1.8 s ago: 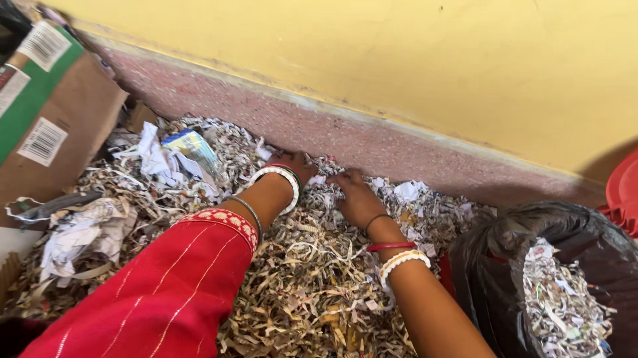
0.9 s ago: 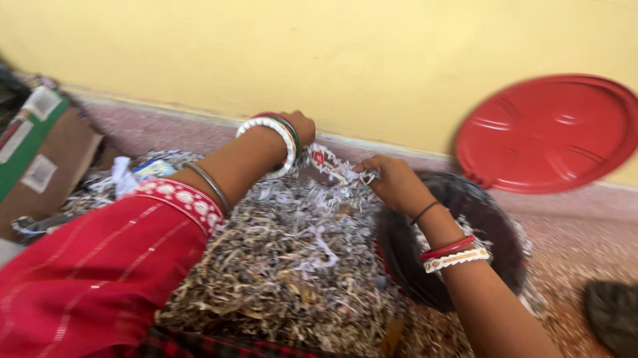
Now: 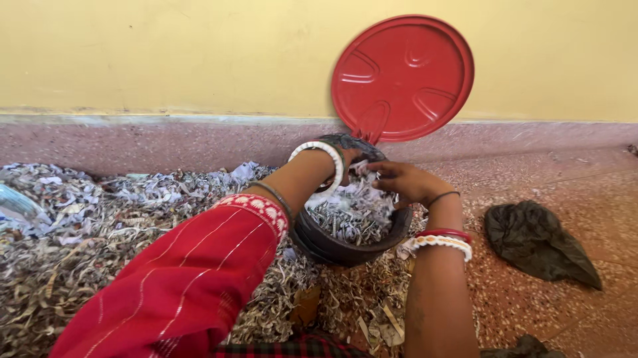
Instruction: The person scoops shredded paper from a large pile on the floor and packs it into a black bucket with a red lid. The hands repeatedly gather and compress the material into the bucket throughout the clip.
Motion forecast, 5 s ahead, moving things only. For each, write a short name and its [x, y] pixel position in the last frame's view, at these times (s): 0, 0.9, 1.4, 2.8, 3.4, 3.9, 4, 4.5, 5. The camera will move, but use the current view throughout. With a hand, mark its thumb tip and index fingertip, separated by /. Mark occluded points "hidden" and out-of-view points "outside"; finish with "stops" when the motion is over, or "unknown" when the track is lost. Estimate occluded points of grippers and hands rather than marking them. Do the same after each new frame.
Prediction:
large bunch of shredded paper: hidden [208, 230] [167, 241] [172, 221] [188, 226] [176, 165] [177, 191] [174, 194] [182, 171]
left hand: [346, 178]/[361, 149] [195, 219]/[202, 166] [132, 249]/[143, 216] [130, 199]/[133, 168] [139, 217]/[147, 200] [103, 128]/[99, 107] [86, 163]/[84, 144] [161, 239]/[170, 225] [123, 146]/[138, 126]
right hand: [375, 186]/[372, 171] [223, 200]/[219, 176] [203, 247]/[182, 220] [220, 193]/[206, 168] [239, 201]/[223, 184] [239, 142]/[236, 113] [236, 170]/[229, 145] [230, 242]/[215, 221] [217, 135]/[211, 109]

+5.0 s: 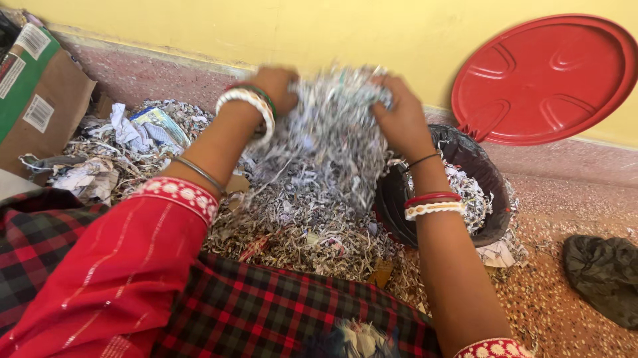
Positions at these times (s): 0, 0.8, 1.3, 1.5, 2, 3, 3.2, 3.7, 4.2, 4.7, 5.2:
large bunch of shredded paper: [329, 129] [320, 155] [328, 190] [343, 178] [392, 152] [620, 128] [528, 174] [462, 188] [464, 192] hidden hidden
left hand: [288, 97]/[300, 82] [290, 200]/[305, 193] [292, 166]/[311, 158] [301, 126]/[326, 118] [368, 103]/[389, 85] [607, 67]/[630, 45] [504, 144]/[516, 135] [429, 208]/[435, 199] [444, 204]/[454, 195] [377, 162]/[392, 133] [347, 190]/[358, 146]
right hand: [374, 105]/[374, 81] [335, 210]/[329, 186] [367, 179]/[349, 166] [401, 165]/[384, 149] [460, 141]/[451, 118] outside [595, 162]/[607, 126] [439, 217]/[441, 185] [450, 211]/[444, 188] [421, 174]/[417, 149] [375, 192]/[359, 153]

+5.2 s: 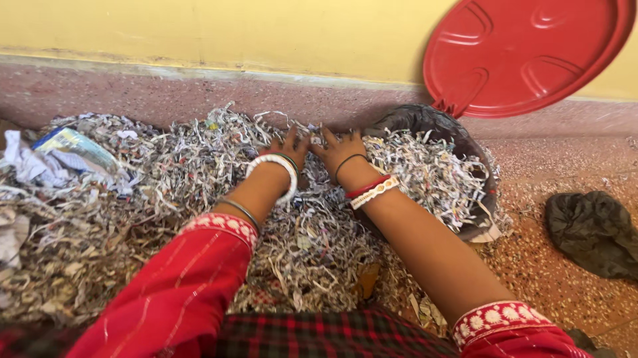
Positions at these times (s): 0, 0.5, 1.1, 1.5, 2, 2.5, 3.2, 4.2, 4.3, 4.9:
bunch of shredded paper: [309, 159] [313, 158] [346, 138] [431, 105] [532, 120] [422, 156] [414, 164] hidden hidden hidden
bunch of shredded paper: hidden hidden hidden hidden hidden hidden hidden hidden [305, 182] [308, 168]
left hand: [303, 189]/[308, 137] [297, 163]/[305, 154] [317, 114]/[326, 101] [403, 71]/[415, 50] [537, 94]/[551, 61] [404, 161]/[417, 130] [405, 183]/[407, 167] [298, 179]/[308, 148] [292, 182]/[302, 152] [293, 180]/[302, 168]
right hand: [335, 185]/[311, 145] [329, 159]/[328, 160] [393, 126]/[370, 113] [485, 96]/[472, 74] [590, 112]/[591, 80] [399, 171]/[407, 144] [396, 193]/[399, 160] [326, 178]/[317, 164] [320, 179]/[308, 166] [330, 194]/[309, 172]

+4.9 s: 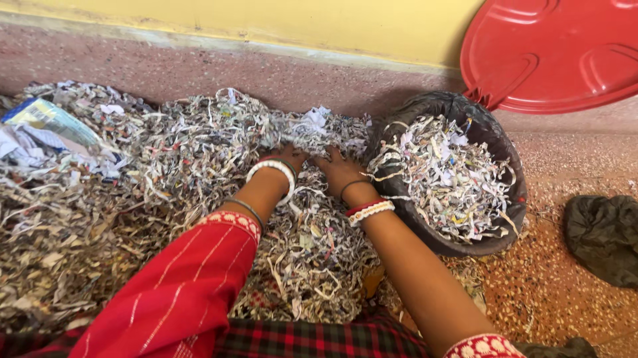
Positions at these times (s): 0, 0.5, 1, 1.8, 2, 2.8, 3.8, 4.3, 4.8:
bunch of shredded paper: [311, 157] [309, 160] [343, 154] outside [547, 161] [433, 159] hidden hidden hidden
small tuft of paper strips: hidden hidden hidden hidden hidden hidden [400, 145] [472, 133] [553, 122]
left hand: [293, 169]/[304, 155] [283, 156]/[288, 146] [312, 120]/[317, 102] [597, 112]/[618, 75] [513, 154]/[523, 121] [418, 181]/[423, 156] [392, 150]/[393, 142] [440, 128]/[434, 127] [554, 132]/[546, 102]
right hand: [334, 188]/[312, 162] [334, 162]/[315, 154] [387, 139]/[368, 116] outside [585, 172]/[579, 134] [412, 175]/[422, 148] [398, 175]/[389, 136] [512, 148]/[493, 137] [521, 118]/[512, 124]

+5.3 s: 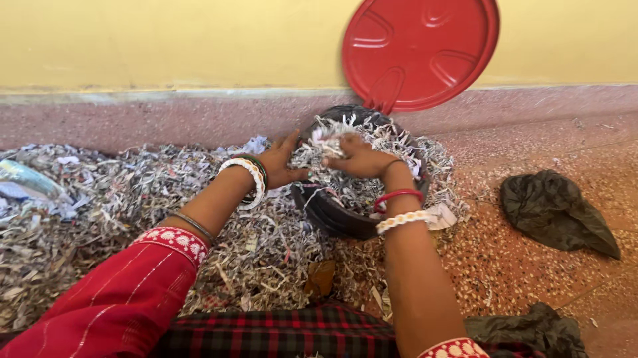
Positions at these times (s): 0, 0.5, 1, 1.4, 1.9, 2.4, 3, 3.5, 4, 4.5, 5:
small tuft of paper strips: [324, 147] [323, 141] [378, 119] [342, 146] hidden hidden hidden hidden hidden hidden hidden
left hand: [308, 176]/[295, 129] [309, 142]/[309, 141] [363, 145]/[372, 96] [318, 168]/[311, 127] [314, 180]/[305, 141] [313, 177]/[299, 139] [315, 178]/[301, 139] [309, 172]/[311, 148] [296, 158]/[301, 152] [288, 160]/[290, 155] [297, 148]/[304, 132]
right hand: [330, 163]/[330, 137] [333, 164]/[329, 122] [391, 109]/[383, 100] [338, 152]/[337, 130] [321, 187]/[321, 163] [329, 158]/[327, 145] [370, 130]/[375, 135] [330, 172]/[326, 162] [335, 161]/[323, 154] [321, 170]/[319, 165] [319, 172]/[314, 164]

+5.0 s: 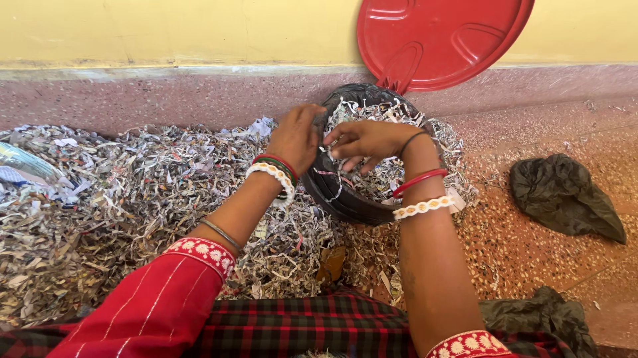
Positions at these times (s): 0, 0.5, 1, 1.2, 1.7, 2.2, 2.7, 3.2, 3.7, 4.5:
left hand: [312, 129]/[321, 112] [317, 139]/[322, 118] [321, 141]/[324, 116] [322, 142]/[323, 117] [320, 140]/[324, 117] [320, 139]/[324, 116] [320, 141]/[320, 116] [334, 158]/[325, 120] [334, 157]/[330, 119] [380, 180]/[380, 155]
right hand: [337, 155]/[330, 146] [355, 155]/[349, 156] [345, 180]/[340, 181] [346, 167]/[336, 169] [343, 175]/[337, 172] [343, 147]/[337, 127] [340, 167]/[326, 146] [353, 145]/[360, 122] [337, 165]/[350, 146] [426, 188]/[422, 181]

